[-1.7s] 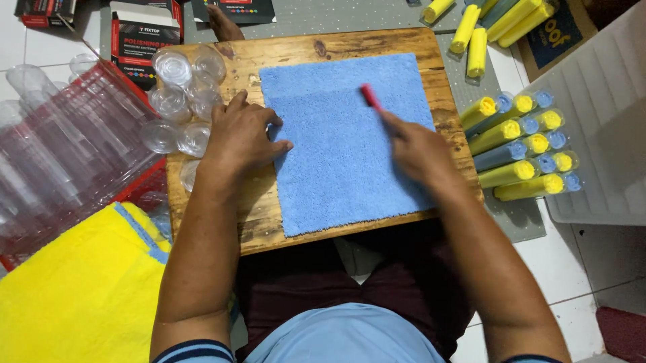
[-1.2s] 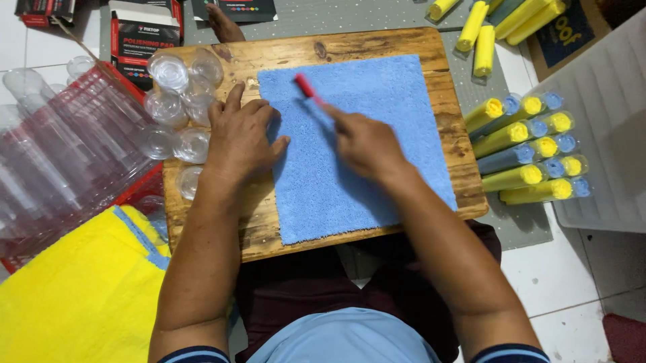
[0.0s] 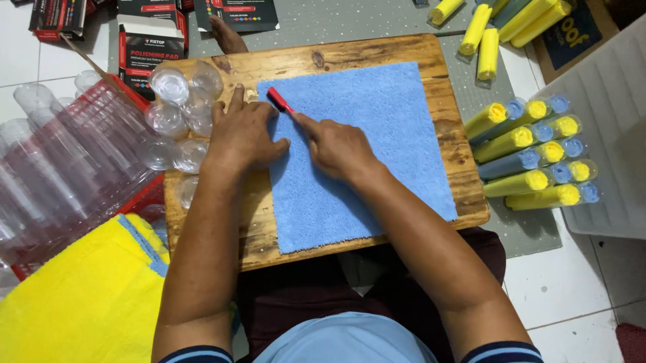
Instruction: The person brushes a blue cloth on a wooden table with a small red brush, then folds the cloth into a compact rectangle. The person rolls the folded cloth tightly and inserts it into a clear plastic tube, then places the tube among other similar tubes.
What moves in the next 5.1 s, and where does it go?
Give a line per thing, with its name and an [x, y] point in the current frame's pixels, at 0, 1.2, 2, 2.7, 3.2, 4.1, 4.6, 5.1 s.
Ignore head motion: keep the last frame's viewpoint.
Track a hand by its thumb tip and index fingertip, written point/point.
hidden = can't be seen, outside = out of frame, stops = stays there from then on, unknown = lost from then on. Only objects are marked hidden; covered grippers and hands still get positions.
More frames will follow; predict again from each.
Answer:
blue microfiber cloth: [355, 156] [355, 156] [355, 156] [355, 156] [356, 156] [358, 178] [356, 163] [352, 129]
small red brush: [293, 113] [361, 88] [285, 181] [251, 202] stops
left hand: [289, 141]/[277, 118] [294, 128]/[272, 98] [259, 156]/[252, 141] [294, 262]/[292, 242] [288, 246]/[287, 240] [293, 269]/[289, 265] [282, 240]/[279, 233] [271, 103]/[267, 100]
right hand: [315, 138]/[293, 115] [382, 113]/[362, 91] [294, 228]/[285, 196] [383, 240]/[381, 228] [433, 218]/[434, 216] [441, 239]/[442, 236] [472, 213]/[459, 206] [431, 84]/[427, 80]

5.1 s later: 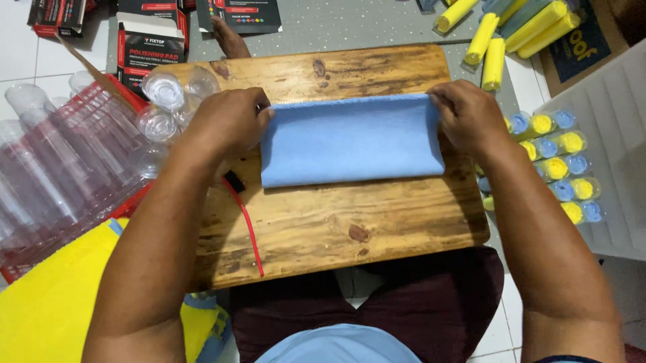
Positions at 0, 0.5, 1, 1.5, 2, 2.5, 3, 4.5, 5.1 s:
blue microfiber cloth: [351, 139] [349, 142] [351, 139] [336, 126] [347, 168] [357, 168] [352, 158] [354, 164] [351, 180]
left hand: [268, 113]/[265, 108] [270, 108]/[266, 102] [276, 109]/[270, 103] [252, 37]/[249, 29] [372, 82]/[375, 66] [389, 78]/[387, 66] [353, 168]/[357, 148] [328, 246]/[336, 240] [325, 263]/[331, 255]
right hand: [433, 97]/[430, 93] [419, 87]/[416, 86] [423, 113]/[427, 102] [449, 209]/[448, 191] [386, 242]/[380, 231] [408, 232]/[400, 216] [344, 226]/[342, 192] [371, 244]/[368, 223] [371, 267]/[367, 244]

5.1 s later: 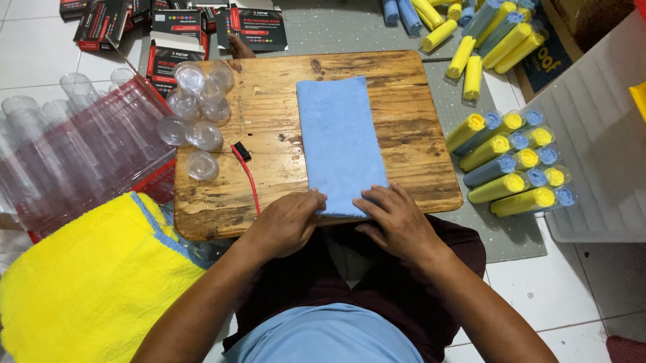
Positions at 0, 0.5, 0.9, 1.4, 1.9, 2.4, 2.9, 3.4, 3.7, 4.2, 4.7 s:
blue microfiber cloth: [341, 146] [343, 162] [342, 161] [342, 161] [338, 145] [338, 131] stops
left hand: [318, 215]/[323, 209] [331, 262]/[341, 213] [364, 199]/[376, 181] [377, 203]/[392, 193] [323, 182]/[357, 154] [320, 122]/[314, 134] [318, 131]/[309, 101] [315, 159]/[309, 128] [312, 162]/[317, 153] [317, 152]/[315, 143] [327, 163]/[328, 133]
right hand: [359, 227]/[355, 203] [370, 225]/[359, 217] [370, 226]/[360, 219] [370, 225]/[360, 220] [374, 185]/[366, 176] [354, 116]/[355, 99] [355, 122]/[359, 102] [366, 142]/[374, 114] [366, 137]/[370, 114] [365, 136]/[363, 129] [327, 153]/[330, 128]

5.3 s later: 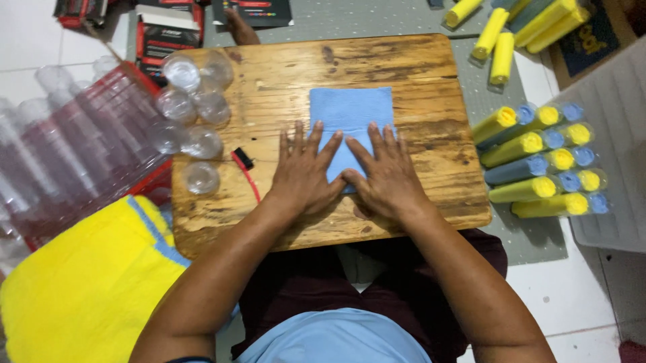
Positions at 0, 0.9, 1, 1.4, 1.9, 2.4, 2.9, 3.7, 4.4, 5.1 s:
blue microfiber cloth: [352, 137] [356, 127] [356, 127] [356, 127] [356, 127] [356, 127] [356, 127] [360, 137] [357, 157] [359, 157]
clear plastic tube: hidden hidden hidden outside outside [179, 123] [268, 165] [268, 155] stops
left hand: [352, 176]/[339, 135] outside outside outside outside [201, 206]/[167, 153] [271, 201]/[266, 169] [348, 152]/[349, 137] [327, 141]/[328, 144] [335, 187]/[341, 168]
right hand: [343, 173]/[346, 140] [56, 239]/[39, 223] [23, 242]/outside [2, 229]/outside outside [225, 190]/[208, 176] [280, 224]/[274, 197] [353, 111]/[361, 96] [385, 153]/[372, 150] [382, 190]/[386, 158]

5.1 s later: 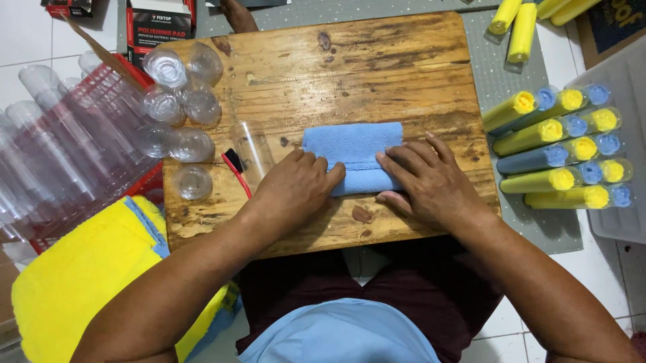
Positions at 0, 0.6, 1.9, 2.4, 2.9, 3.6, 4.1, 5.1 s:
blue microfiber cloth: [353, 157] [352, 155] [352, 148] [351, 147] [347, 140] [347, 137] [341, 134] [337, 141]
left hand: [328, 189]/[335, 169] [326, 184]/[328, 178] [326, 172]/[322, 168] [317, 172]/[319, 170] [326, 155]/[326, 151] [330, 160]/[326, 148] [329, 153]/[321, 143] [324, 150]/[324, 122]
right hand: [377, 194]/[381, 160] [376, 188]/[370, 171] [369, 170]/[375, 148] [355, 170]/[349, 157] [345, 154]/[347, 146] [347, 157]/[343, 140] [342, 145]/[346, 134] [342, 153]/[344, 131]

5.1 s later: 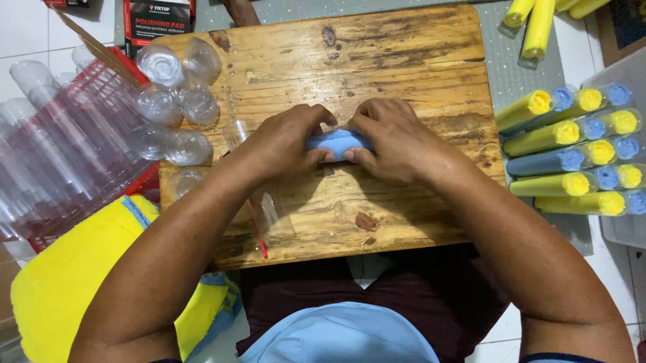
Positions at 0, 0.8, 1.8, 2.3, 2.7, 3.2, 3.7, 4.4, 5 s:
blue microfiber cloth: [343, 144] [350, 167] [346, 207] [348, 205] [345, 204] [346, 209] [357, 193] [348, 169] [340, 166]
clear plastic tube: [256, 182] [256, 182] [261, 101] [263, 102] [259, 107] [266, 94] [304, 76] [275, 82] [277, 73]
left hand: [329, 155]/[330, 126] [320, 167]/[326, 164] [258, 118]/[266, 102] [274, 137]/[265, 106] [270, 125]/[269, 106] [294, 125]/[278, 99] [348, 143]/[324, 95] [317, 117]/[301, 95] [315, 100]/[305, 87]
right hand: [348, 158]/[350, 134] [348, 184]/[336, 155] [354, 223]/[346, 202] [351, 214]/[351, 184] [341, 210]/[342, 188] [342, 203]/[343, 176] [362, 178]/[373, 163] [352, 200]/[358, 166] [331, 203]/[350, 153]

